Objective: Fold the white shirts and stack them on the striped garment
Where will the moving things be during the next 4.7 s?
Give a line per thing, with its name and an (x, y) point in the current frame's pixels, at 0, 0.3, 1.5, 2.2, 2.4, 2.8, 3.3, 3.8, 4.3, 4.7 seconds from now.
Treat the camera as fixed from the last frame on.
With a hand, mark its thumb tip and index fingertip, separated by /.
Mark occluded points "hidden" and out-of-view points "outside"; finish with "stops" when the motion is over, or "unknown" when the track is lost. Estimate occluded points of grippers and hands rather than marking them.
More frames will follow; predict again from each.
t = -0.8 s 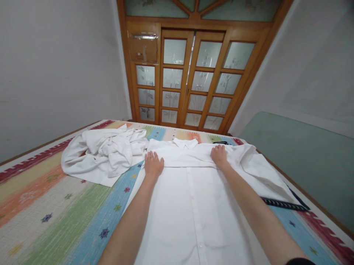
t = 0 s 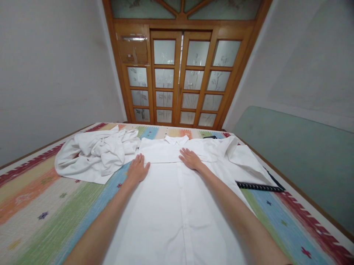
left hand: (147, 164)/(143, 157) (137, 161)/(137, 161) (148, 149)/(146, 147) unknown
right hand: (181, 157)/(180, 151) (194, 156)/(193, 151) (192, 158)/(187, 154) (192, 159)/(186, 153) (192, 159)/(187, 154) (192, 159)/(186, 153) (192, 159)/(185, 156) (193, 160)/(185, 155) (192, 158)/(189, 152) (192, 158)/(195, 152)

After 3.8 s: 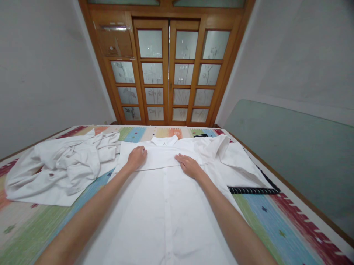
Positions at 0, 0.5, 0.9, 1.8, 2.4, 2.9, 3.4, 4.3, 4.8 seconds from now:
white button-up collared shirt: (166, 197) (166, 197) (166, 197) (169, 202) (169, 199) (169, 200) (169, 201) (169, 206) (168, 205)
left hand: (145, 151)/(144, 150) (145, 159)/(143, 153) (144, 160)/(142, 153) (143, 160)/(140, 154) (143, 160)/(140, 155) (143, 160)/(141, 155) (143, 160)/(142, 155) (167, 170)/(176, 161) (169, 170)/(172, 166)
right hand: (181, 164)/(173, 158) (181, 161)/(178, 155) (181, 161)/(184, 154) (217, 149)/(225, 143) (219, 143)/(220, 141) unknown

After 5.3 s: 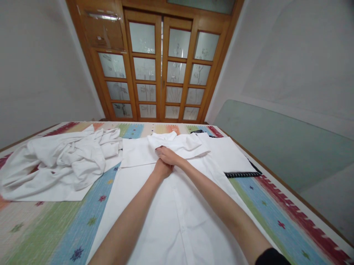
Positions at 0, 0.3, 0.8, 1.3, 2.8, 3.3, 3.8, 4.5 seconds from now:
left hand: (172, 163)/(174, 158) (172, 163)/(173, 160) (162, 156)/(163, 155) (161, 156)/(158, 151) (163, 158)/(159, 150) (161, 156)/(154, 149) (161, 156)/(152, 149) (161, 155)/(154, 148)
right hand: (160, 155)/(154, 154) (160, 156)/(155, 157) (184, 154)/(181, 154) (186, 153)/(185, 152) (197, 138)/(190, 137) (196, 135)/(195, 136) (200, 133)/(199, 134) (208, 154)/(204, 145)

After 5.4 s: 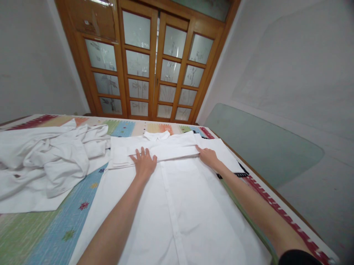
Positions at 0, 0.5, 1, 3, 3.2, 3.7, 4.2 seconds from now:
right hand: (202, 153)/(197, 146) (202, 152)/(199, 143) (201, 145)/(200, 147) (191, 136)/(194, 132) (191, 134)/(192, 132) (192, 134)/(188, 134) (190, 136)/(189, 137)

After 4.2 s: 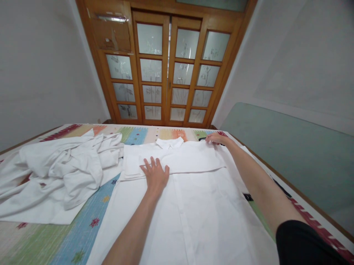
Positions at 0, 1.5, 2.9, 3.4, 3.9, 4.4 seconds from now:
right hand: (207, 142)/(206, 143) (209, 156)/(212, 151) (207, 141)/(211, 136) (206, 152)/(213, 151) (212, 153)/(216, 151) (221, 157)/(216, 150)

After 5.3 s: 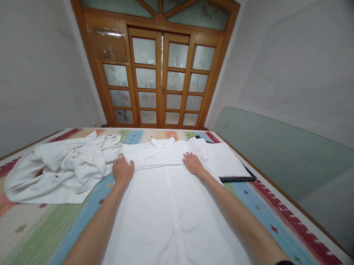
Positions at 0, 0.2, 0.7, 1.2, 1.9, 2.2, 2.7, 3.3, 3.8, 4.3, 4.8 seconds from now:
white button-up collared shirt: (171, 196) (171, 196) (167, 194) (155, 196) (157, 194) (158, 193) (158, 195) stops
left hand: (131, 161)/(124, 157) (128, 159)/(121, 157) (120, 156)/(119, 154) (113, 156)/(110, 156) (149, 161)/(149, 158) stops
right hand: (184, 160)/(184, 155) (184, 160)/(184, 155) (181, 160)/(181, 155) (178, 158)/(181, 153) (181, 148)/(178, 143) (182, 147)/(181, 147) (182, 142)/(186, 143) (184, 145)/(187, 144) (185, 144)/(188, 145) (182, 144)/(186, 142) (177, 146)/(180, 143)

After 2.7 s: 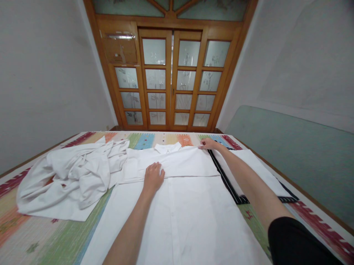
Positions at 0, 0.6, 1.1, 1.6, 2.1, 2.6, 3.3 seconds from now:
right hand: (198, 149)/(203, 149) (200, 151)/(203, 150) (201, 150)/(204, 151) (198, 150)/(201, 147) (193, 152)/(195, 149) (198, 159)/(201, 155) (197, 156)/(204, 152)

